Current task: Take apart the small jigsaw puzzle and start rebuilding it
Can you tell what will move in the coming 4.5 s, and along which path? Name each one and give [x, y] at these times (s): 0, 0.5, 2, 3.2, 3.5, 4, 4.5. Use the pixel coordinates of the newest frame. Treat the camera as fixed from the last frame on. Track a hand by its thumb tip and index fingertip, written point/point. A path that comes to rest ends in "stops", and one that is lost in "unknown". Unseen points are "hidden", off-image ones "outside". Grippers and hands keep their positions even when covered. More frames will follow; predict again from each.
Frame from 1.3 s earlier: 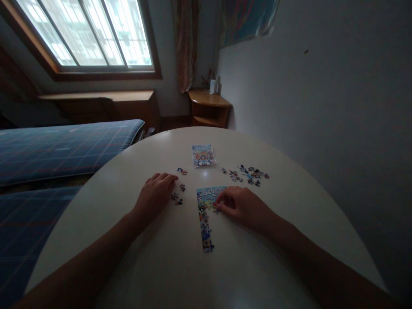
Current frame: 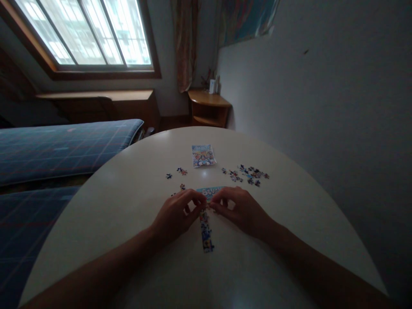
left hand: [202, 205]/[204, 203] [203, 209]/[206, 210] [205, 218]/[209, 215] [182, 190]/[187, 183] [178, 191]/[182, 181] [173, 192]/[173, 193] [171, 182]/[175, 180]
right hand: [209, 206]/[211, 207] [214, 208]/[214, 208] [217, 211]/[213, 211] stops

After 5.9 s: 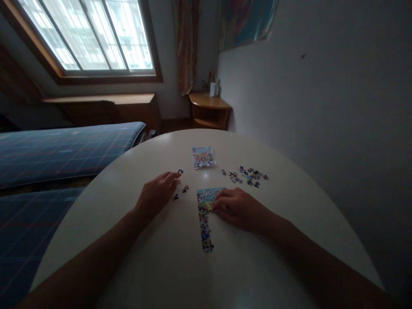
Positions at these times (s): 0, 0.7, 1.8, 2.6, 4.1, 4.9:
pinkish orange jigsaw piece: [179, 180] [183, 178] [210, 209] [210, 214] stops
left hand: [176, 180]/[180, 177] [184, 185]/[184, 178] [202, 224]/[210, 206] stops
right hand: [217, 210]/[213, 212] [216, 210]/[213, 211] [212, 213]/[211, 213] [214, 216]/[212, 218] [213, 220]/[209, 215] [213, 226]/[209, 222]

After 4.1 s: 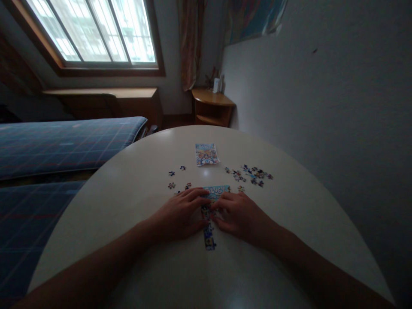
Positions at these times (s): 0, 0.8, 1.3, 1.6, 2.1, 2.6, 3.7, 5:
left hand: [205, 222]/[212, 206] [205, 220]/[211, 206] [204, 220]/[211, 206] [204, 220]/[211, 206] [204, 221]/[211, 206] [204, 220]/[212, 205] [204, 220]/[213, 205] [201, 206]/[207, 196]
right hand: [215, 218]/[211, 213] [215, 224]/[211, 220] [216, 216]/[211, 214] [214, 216]/[212, 214] [215, 217]/[213, 214] [214, 219]/[212, 212] [214, 218]/[211, 207] [241, 181]/[237, 171]

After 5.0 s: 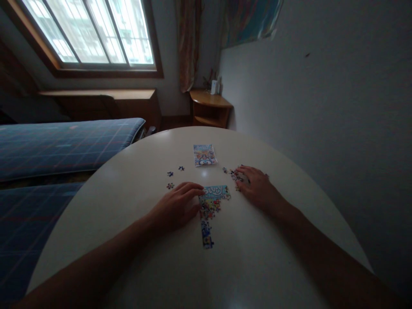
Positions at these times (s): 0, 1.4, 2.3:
left hand: [199, 205]/[205, 195] [186, 187]/[190, 178] [186, 187]/[191, 179]
right hand: [238, 181]/[234, 171] [251, 175]/[245, 175] [240, 184]/[239, 180]

